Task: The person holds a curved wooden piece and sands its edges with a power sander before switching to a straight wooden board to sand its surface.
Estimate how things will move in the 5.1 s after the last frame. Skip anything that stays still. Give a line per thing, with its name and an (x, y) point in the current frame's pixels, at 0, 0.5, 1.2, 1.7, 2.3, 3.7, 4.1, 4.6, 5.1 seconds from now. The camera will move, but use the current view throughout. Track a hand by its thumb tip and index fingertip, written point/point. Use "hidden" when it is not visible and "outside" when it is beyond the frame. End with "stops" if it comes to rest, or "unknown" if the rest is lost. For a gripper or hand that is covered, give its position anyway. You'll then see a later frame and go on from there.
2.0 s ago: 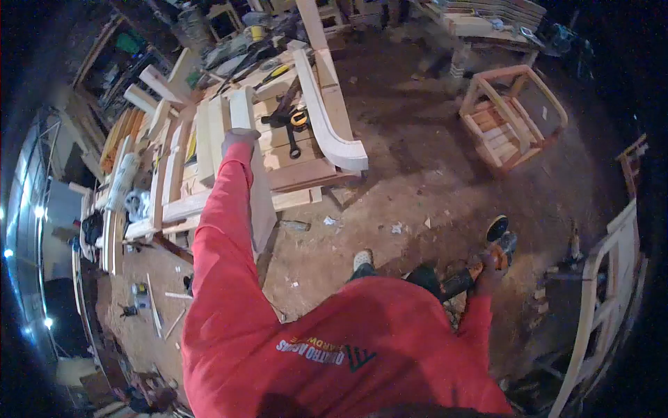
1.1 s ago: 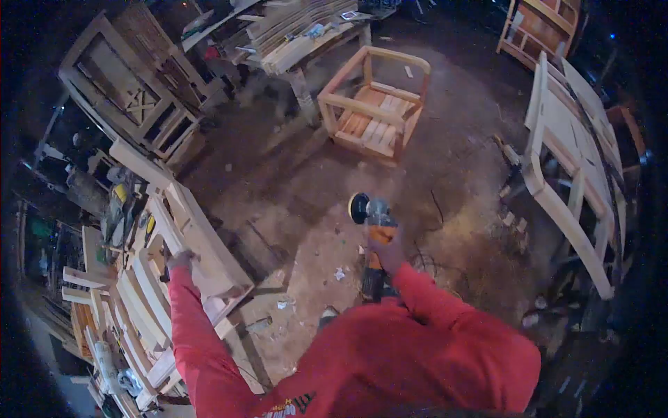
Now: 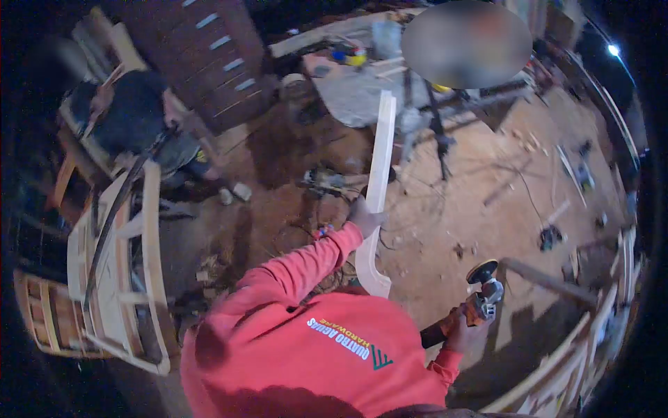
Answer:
orange and grey power sander: (470, 311) (469, 267) (469, 231) (423, 203) (429, 238) (408, 202) (408, 197) (410, 189) (410, 187)
curved pale wooden piece: (374, 199) (358, 261) (363, 206) (383, 153) (385, 147) (382, 146) (382, 146) (378, 154) (377, 154)
left hand: (386, 220)/(371, 204) (353, 247)/(351, 250) (354, 192)/(343, 193) (386, 149)/(373, 154) (384, 138)/(373, 146) (371, 207)/(382, 208) (382, 168)/(393, 162) (378, 161)/(390, 158) (376, 161)/(390, 158)
right hand: (459, 312)/(482, 303) (464, 273)/(478, 253) (461, 237)/(477, 220) (415, 203)/(430, 203) (421, 233)/(439, 237) (414, 195)/(414, 201) (414, 191)/(412, 195) (415, 184)/(411, 187) (416, 181)/(414, 185)

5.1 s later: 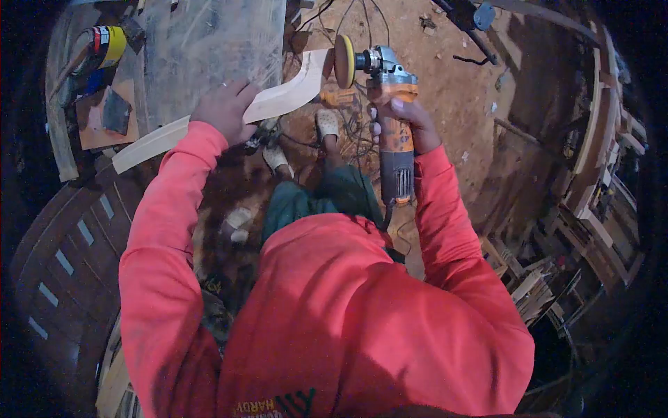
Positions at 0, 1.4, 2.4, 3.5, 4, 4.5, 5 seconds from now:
curved pale wooden piece: (230, 115) (231, 99) (229, 109) (222, 111) (225, 111) (230, 86) (225, 107)
left hand: (249, 125)/(255, 91) (253, 107)/(257, 74) (250, 117)/(254, 85) (245, 122)/(248, 91) (248, 119)/(250, 85) (258, 91)/(257, 61) (249, 118)/(250, 86)

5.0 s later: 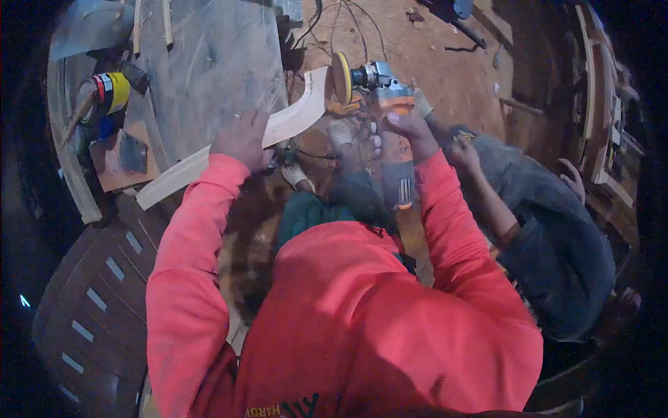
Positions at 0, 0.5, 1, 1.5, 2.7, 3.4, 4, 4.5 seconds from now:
orange and grey power sander: (396, 127) (398, 126) (391, 129) (392, 113) (390, 127) (379, 143) (399, 107) (393, 116)
curved pale wooden piece: (242, 142) (243, 148) (245, 128) (242, 129) (242, 130) (244, 131) (240, 139) (244, 134)
left hand: (266, 149)/(262, 118) (265, 153)/(263, 119) (270, 133)/(263, 101) (270, 125)/(261, 98) (269, 135)/(263, 104) (270, 134)/(263, 108) (265, 146)/(261, 112) (270, 135)/(264, 104)
right hand: (392, 115)/(378, 106) (396, 113)/(380, 107) (392, 112)/(374, 104) (389, 106)/(375, 99) (390, 112)/(370, 107) (379, 130)/(365, 117) (395, 97)/(378, 85) (390, 102)/(373, 97)

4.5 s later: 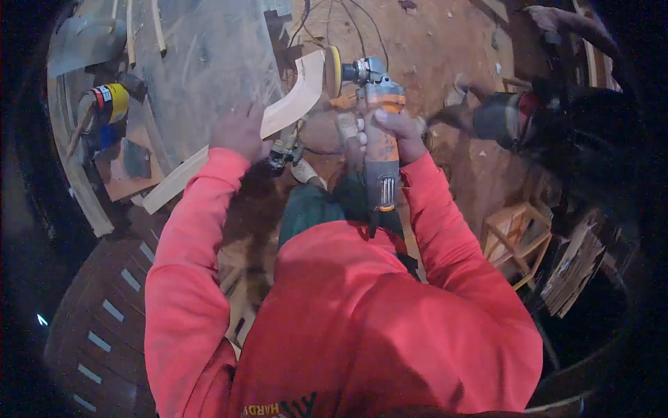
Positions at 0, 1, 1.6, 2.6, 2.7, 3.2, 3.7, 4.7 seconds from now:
orange and grey power sander: (382, 125) (417, 140) (438, 131) (448, 124) (451, 120) (443, 119) (442, 117) (447, 122)
curved pale wooden piece: (240, 137) (234, 98) (234, 118) (256, 140) (259, 136) (267, 136) (272, 147) (277, 151)
left hand: (264, 137)/(259, 108) (282, 91)/(260, 67) (262, 120)/(253, 76) (293, 125)/(276, 98) (295, 120)/(281, 93) (295, 125)/(276, 100) (301, 132)/(283, 114) (307, 139)/(290, 119)
right hand: (379, 113)/(364, 104) (418, 121)/(419, 111) (435, 120)/(425, 106) (447, 116)/(430, 113) (450, 114)/(433, 107) (441, 116)/(422, 106) (442, 115)/(423, 104) (446, 121)/(430, 114)

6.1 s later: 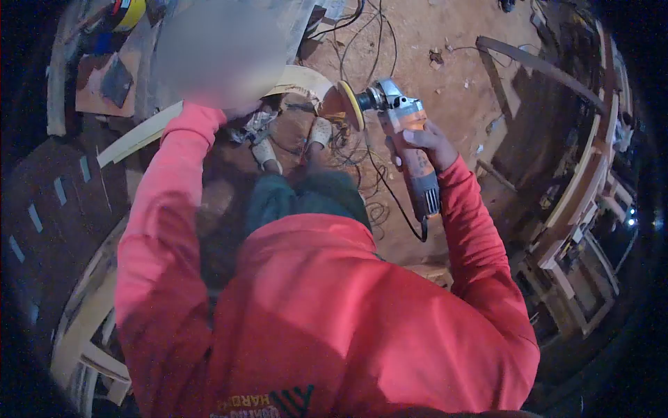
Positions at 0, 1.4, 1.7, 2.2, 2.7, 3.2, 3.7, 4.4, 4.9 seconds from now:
curved pale wooden piece: (221, 94) (221, 108) (226, 101) (226, 86) (218, 104) (224, 106) (229, 80) (217, 127) (228, 92)
left hand: (254, 101)/(253, 72) (250, 110)/(249, 83) (256, 103)/(253, 77) (255, 88)/(253, 62) (253, 106)/(249, 80) (253, 107)/(253, 80) (256, 83)/(258, 56) (254, 130)/(251, 99) (254, 92)/(256, 65)

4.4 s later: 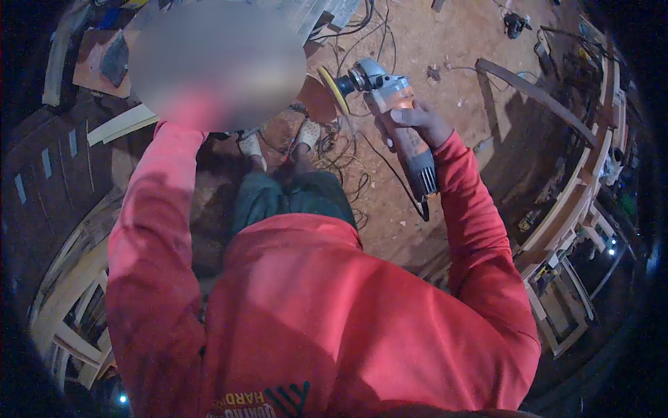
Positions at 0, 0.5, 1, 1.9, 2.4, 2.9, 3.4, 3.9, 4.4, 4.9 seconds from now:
orange and grey power sander: (401, 118) (386, 124) (387, 117) (376, 140) (374, 132) (386, 132) (378, 171) (355, 181) (340, 119) (351, 97)
curved pale wooden piece: (214, 89) (231, 62) (226, 62) (236, 58) (230, 61) (211, 83) (226, 70) (239, 68) (259, 67) (265, 64)
left hand: (248, 97)/(251, 69) (254, 67)/(261, 43) (254, 69)/(258, 47) (254, 69)/(261, 43) (254, 71)/(260, 48) (245, 92)/(250, 64) (254, 79)/(262, 53) (238, 86)/(269, 51) (261, 85)/(272, 54) (266, 80)/(272, 52)
right hand: (395, 115)/(378, 104) (383, 119)/(371, 108) (384, 111)/(370, 101) (377, 134)/(368, 121) (374, 123)/(363, 113) (381, 128)/(368, 116) (383, 162)/(373, 149) (351, 174)/(366, 167) (339, 112)/(352, 101) (346, 100)/(353, 81)

